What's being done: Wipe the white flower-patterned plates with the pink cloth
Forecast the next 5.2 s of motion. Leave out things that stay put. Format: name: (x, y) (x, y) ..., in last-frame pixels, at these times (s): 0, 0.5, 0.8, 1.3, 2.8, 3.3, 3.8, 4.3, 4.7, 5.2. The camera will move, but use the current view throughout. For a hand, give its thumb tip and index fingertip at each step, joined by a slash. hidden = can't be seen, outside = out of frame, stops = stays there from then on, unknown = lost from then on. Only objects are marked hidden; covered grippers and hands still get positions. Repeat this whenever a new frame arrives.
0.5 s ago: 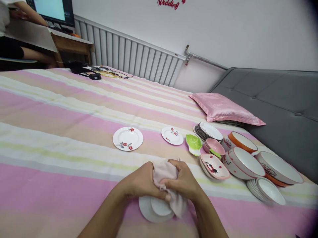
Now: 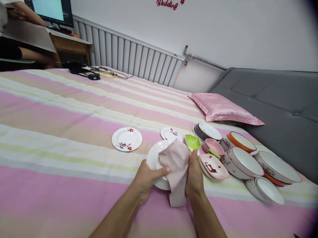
white plate with red flowers: (167, 165) (167, 168) (168, 176) (165, 197) (154, 159) (166, 159) (173, 189) (167, 163) (159, 152) (158, 155)
pink cloth: (177, 171) (176, 173) (176, 177) (170, 188) hidden (174, 169) (180, 180) (174, 168) (168, 162) (160, 159)
left hand: (175, 171)/(171, 157) (169, 169)/(169, 162) (176, 177)/(173, 171) (175, 197)/(175, 188) (134, 144)/(142, 143) (158, 153)/(161, 149) (180, 189)/(182, 174) (170, 162)/(168, 154) (160, 156)/(154, 144) (144, 151)/(160, 146)
right hand: (192, 150)/(177, 146) (190, 149)/(185, 146) (182, 151)/(181, 162) (165, 164)/(170, 175) unknown

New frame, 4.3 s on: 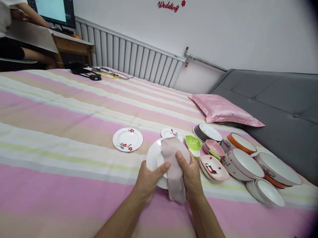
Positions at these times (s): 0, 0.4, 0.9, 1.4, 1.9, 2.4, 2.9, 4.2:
white plate with red flowers: (168, 163) (160, 152) (159, 155) (161, 168) (171, 167) (163, 160) (161, 155) (172, 176)
pink cloth: (174, 169) (169, 163) (161, 160) (161, 157) (173, 161) (163, 182) (170, 173) (184, 182)
left hand: (171, 162)/(169, 154) (162, 157)/(155, 144) (145, 151)/(161, 146) (160, 158)/(172, 154) (179, 174)/(183, 158) (148, 154)/(168, 147) (148, 148)/(164, 146) (161, 155)/(173, 170)
right hand: (178, 152)/(177, 148) (171, 154)/(171, 146) (162, 162)/(170, 144) (165, 164)/(167, 144) (178, 158)/(178, 141) (160, 166)/(152, 152) (176, 160)/(176, 142) (189, 153)/(184, 161)

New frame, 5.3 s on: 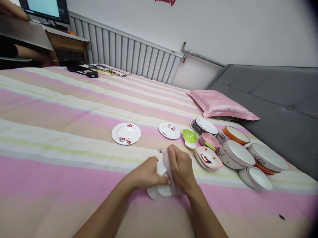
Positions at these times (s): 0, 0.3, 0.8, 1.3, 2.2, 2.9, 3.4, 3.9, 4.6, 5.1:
white plate with red flowers: (163, 178) (186, 175) outside outside hidden outside outside outside hidden outside
pink cloth: (170, 172) (201, 170) outside hidden outside outside outside outside hidden outside
left hand: (170, 182)/(169, 179) (174, 183)/(176, 194) outside unknown
right hand: (171, 148)/(170, 159) (222, 150)/(212, 147) outside unknown

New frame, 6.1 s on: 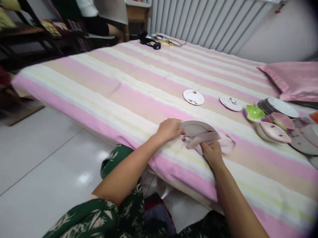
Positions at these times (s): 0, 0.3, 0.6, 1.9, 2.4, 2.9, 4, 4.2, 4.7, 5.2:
white plate with red flowers: (198, 134) (200, 137) (221, 136) hidden hidden (241, 96) (243, 99) (239, 107) (244, 98) (238, 92)
pink cloth: (211, 141) (214, 144) (225, 147) hidden hidden (247, 110) (242, 112) (243, 108) (242, 111) (239, 114)
left hand: (183, 130)/(183, 129) (186, 136)/(182, 131) (205, 136)/(203, 132) unknown
right hand: (199, 140)/(200, 146) (200, 144)/(208, 155) (221, 143)/(219, 145) unknown

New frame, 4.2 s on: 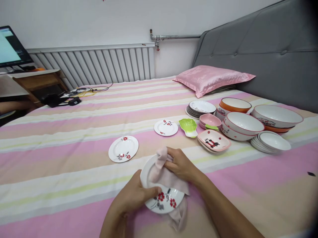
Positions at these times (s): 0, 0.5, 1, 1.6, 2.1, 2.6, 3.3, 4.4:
white plate with red flowers: (162, 185) (161, 164) (153, 153) (147, 148) (151, 149) (153, 150) (141, 149) (154, 151)
left hand: (163, 189)/(166, 176) (157, 161)/(162, 165) (153, 157)/(152, 153) (150, 154)/(149, 151) (151, 155)/(151, 153) (153, 156)/(152, 151) (143, 155)/(141, 151) (154, 156)/(153, 153)
right hand: (162, 162)/(160, 161) (167, 146)/(164, 142) (183, 135)/(176, 135) (172, 143)/(175, 131) (179, 136)/(173, 134) (177, 138)/(180, 139) unknown

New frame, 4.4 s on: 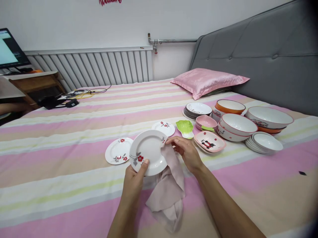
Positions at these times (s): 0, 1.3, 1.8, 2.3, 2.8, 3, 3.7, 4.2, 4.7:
white plate with red flowers: (150, 153) (149, 152) (152, 154) (156, 158) (147, 152) (147, 152) (154, 160) (148, 154) (149, 159)
pink cloth: (168, 188) (168, 189) (168, 189) (168, 190) (168, 191) (168, 191) (168, 194) stops
left hand: (150, 158)/(150, 155) (149, 158)/(150, 155) (151, 160)/(152, 157) (154, 163)/(157, 160) (147, 157)/(147, 154) (147, 157)/(147, 154) (153, 164)/(155, 159) (149, 158)/(148, 155) (151, 168)/(147, 157)
right hand: (173, 140)/(168, 144) (165, 145)/(163, 143) (167, 145)/(165, 142) (168, 144)/(167, 143) (164, 149)/(162, 149) (164, 150)/(162, 150) (165, 147)/(164, 145) (162, 152)/(160, 152) (161, 154)/(161, 154)

